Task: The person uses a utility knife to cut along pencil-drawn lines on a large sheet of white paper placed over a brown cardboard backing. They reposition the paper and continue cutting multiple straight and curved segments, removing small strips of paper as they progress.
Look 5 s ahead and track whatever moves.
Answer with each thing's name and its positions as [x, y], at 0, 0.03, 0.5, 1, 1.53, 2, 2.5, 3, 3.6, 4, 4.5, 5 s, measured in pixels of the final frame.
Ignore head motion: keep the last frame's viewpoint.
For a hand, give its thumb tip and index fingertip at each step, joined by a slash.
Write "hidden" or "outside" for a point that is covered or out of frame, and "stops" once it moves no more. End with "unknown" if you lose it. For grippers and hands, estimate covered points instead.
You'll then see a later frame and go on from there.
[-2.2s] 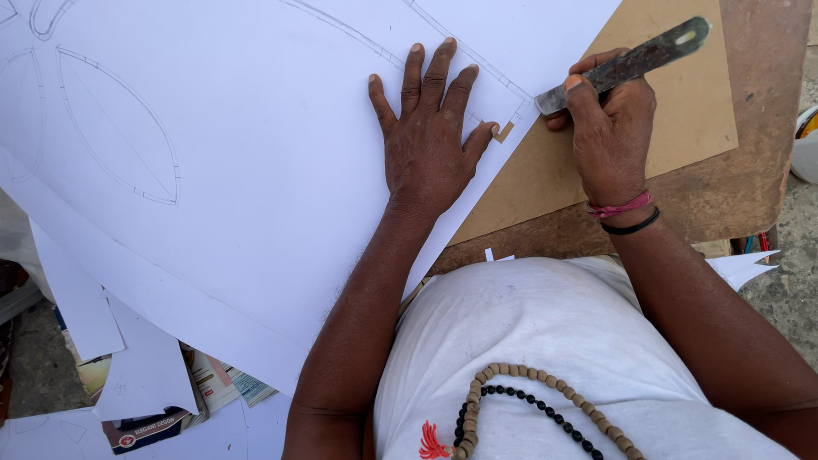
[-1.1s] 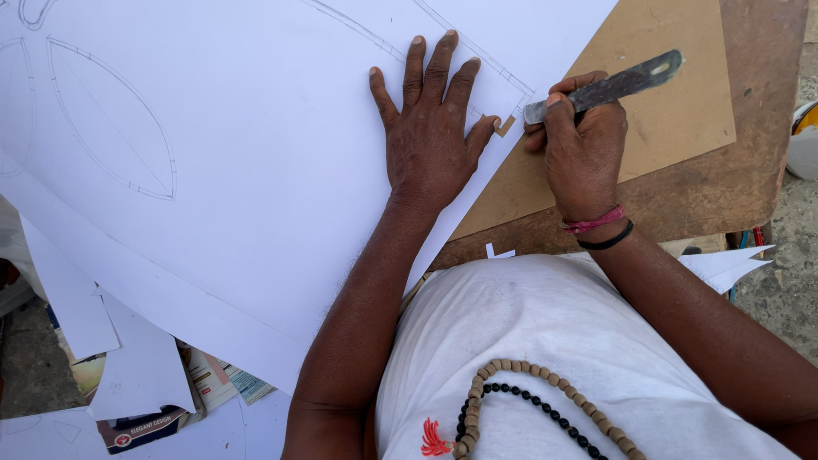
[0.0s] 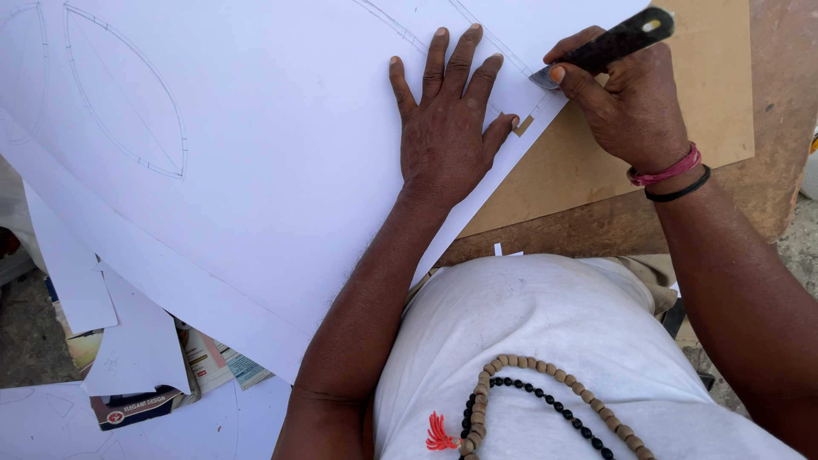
flat metal cutting knife: [603, 49] [602, 49] [564, 26] [581, 40] [639, 65] [637, 64] [626, 82] [616, 92] [640, 87] [633, 83] [640, 84] [643, 81]
right hand: [548, 67]/[551, 64] [547, 67]/[550, 64] [536, 62]/[549, 66] [546, 78]/[566, 87] [588, 78]/[583, 75] [587, 77]/[586, 70] [575, 88]/[572, 83] [567, 99]/[562, 95] [586, 88]/[581, 84] [581, 89]/[577, 85] [584, 88]/[581, 84] [589, 85]/[584, 84]

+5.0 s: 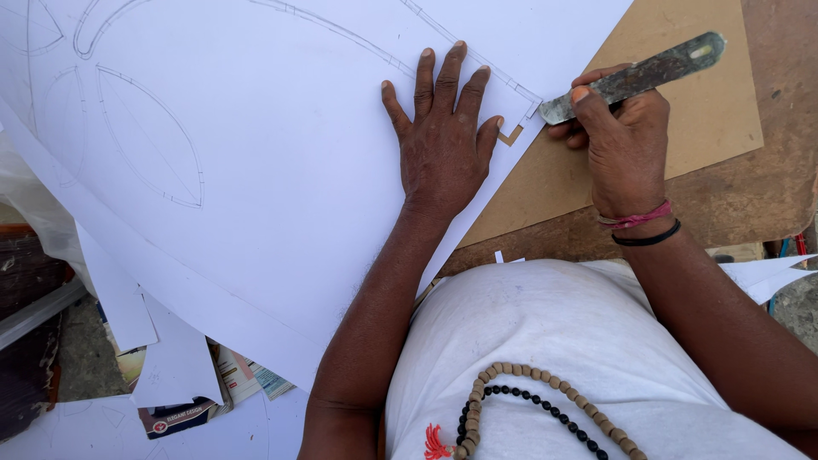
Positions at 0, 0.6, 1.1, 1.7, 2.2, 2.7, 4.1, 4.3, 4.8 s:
flat metal cutting knife: [633, 79] [624, 82] [613, 85] [619, 83] outside hidden [669, 92] [534, 49] [705, 113]
large white paper sheet with pencil pattern: [294, 128] [294, 128] [294, 128] [294, 128] [309, 68] [307, 81] [401, 111] [404, 118] [404, 118]
small L-shaped white paper cutout: [532, 105] [527, 108] [510, 122] [540, 245] stops
left hand: [495, 119]/[478, 72] [518, 99]/[526, 102] [500, 114]/[506, 112] [544, 217]/[530, 183] [514, 204]/[512, 148] [517, 209]/[517, 152] [461, 163]/[431, 105] stops
right hand: [578, 88]/[574, 87] [575, 91]/[565, 88] [567, 92]/[561, 93] [579, 82]/[569, 85] outside unknown

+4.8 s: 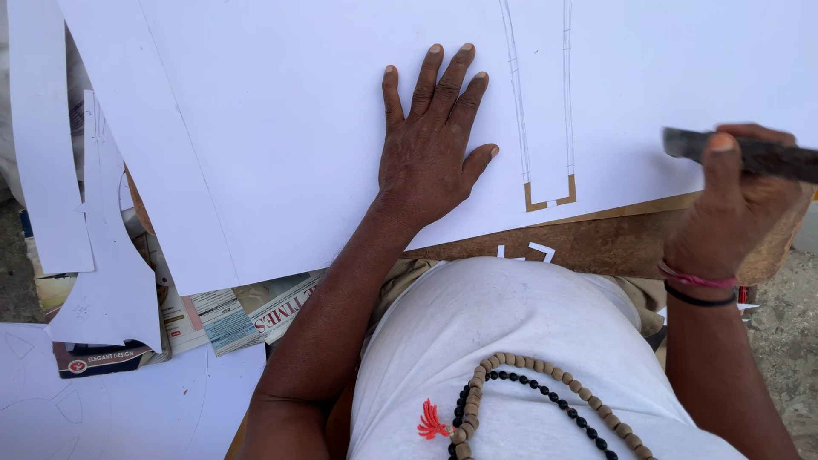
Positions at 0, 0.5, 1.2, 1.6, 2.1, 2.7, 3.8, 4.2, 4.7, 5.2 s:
flat metal cutting knife: [748, 153] [783, 129] outside [756, 73] [657, 43] [647, 46] [621, 43] [627, 64] [630, 99] [632, 134]
large white paper sheet with pencil pattern: [441, 89] [437, 84] [465, 69] [472, 66] [462, 81] stops
left hand: [491, 149]/[477, 79] [497, 147]/[483, 77] [530, 123]/[534, 57] [541, 114]/[532, 41] [534, 108]/[525, 40] [533, 108]/[526, 42] [540, 118]/[527, 38] stops
right hand: [722, 132]/[717, 133] outside outside/[814, 75] outside [608, 37]/[599, 45] [600, 46]/[593, 51] [586, 60]/[583, 60] [589, 83]/[585, 83] [592, 113]/[587, 110] [594, 147]/[589, 142]

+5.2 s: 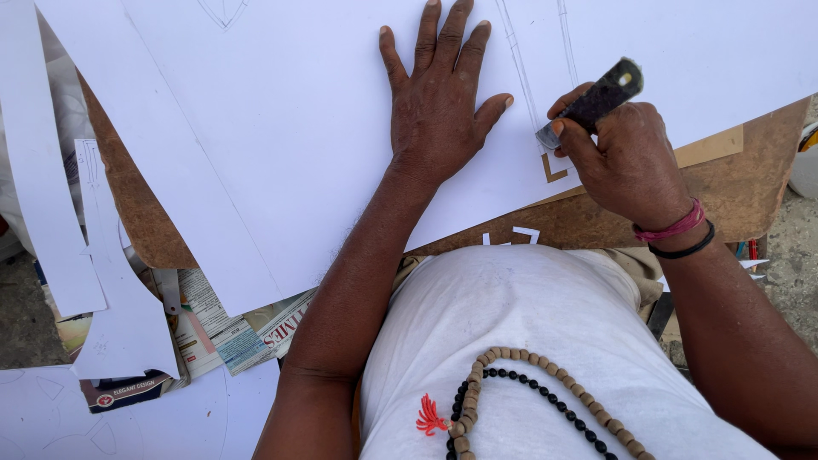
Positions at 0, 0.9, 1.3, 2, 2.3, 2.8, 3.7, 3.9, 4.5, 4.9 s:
flat metal cutting knife: [592, 105] outside [586, 6] [585, 29] [595, 47] [600, 84] [643, 124] [615, 131] [575, 136] [589, 143]
right hand: [556, 123]/[553, 119] [551, 8]/[546, 18] [543, 8]/[537, 18] [548, 47]/[549, 51] [551, 67]/[551, 64] [559, 103]/[558, 97] [591, 135]/[576, 122] [573, 145]/[564, 138] [591, 140]/[548, 133] [595, 149]/[552, 135]

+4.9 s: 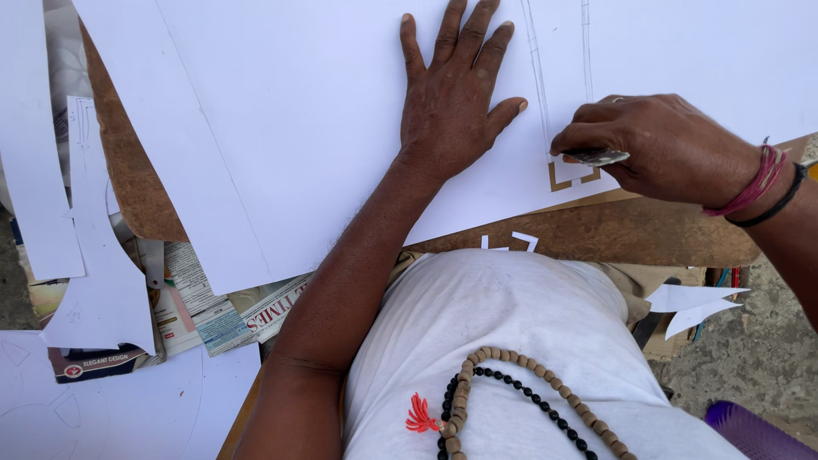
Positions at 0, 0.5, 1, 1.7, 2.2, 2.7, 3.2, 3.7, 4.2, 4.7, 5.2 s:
flat metal cutting knife: [592, 157] [598, 11] [585, 15] [556, 41] [577, 11] [618, 64] [604, 149] [675, 131] [710, 105] [637, 4] [617, 3]
thin straight white paper strip: hidden hidden hidden hidden [541, 107] [541, 107] [531, 111] [448, 231] stops
right hand: [597, 163]/[557, 145] [555, 37]/[546, 29] [546, 48]/[531, 36] [534, 64]/[514, 47] [553, 44]/[543, 27] [576, 83]/[566, 78] [567, 144]/[557, 128] [647, 124]/[628, 114] [671, 93]/[655, 94] outside/[595, 8] outside/[587, 3]

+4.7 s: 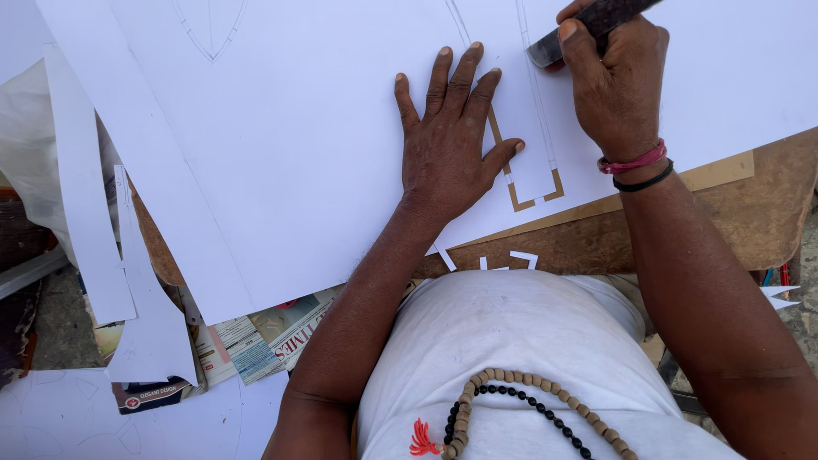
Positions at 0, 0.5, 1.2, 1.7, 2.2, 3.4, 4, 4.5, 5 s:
flat metal cutting knife: [594, 22] [574, 24] [568, 38] [581, 53] [592, 71] [604, 126] [613, 135] [596, 16] [579, 20]
right hand: [568, 16]/[556, 30] [563, 16]/[546, 27] [545, 32]/[549, 49] [547, 59]/[553, 66] [559, 84]/[559, 85] [568, 143]/[568, 142] [575, 151]/[574, 152] [568, 5]/[555, 18] [555, 10]/[550, 21]

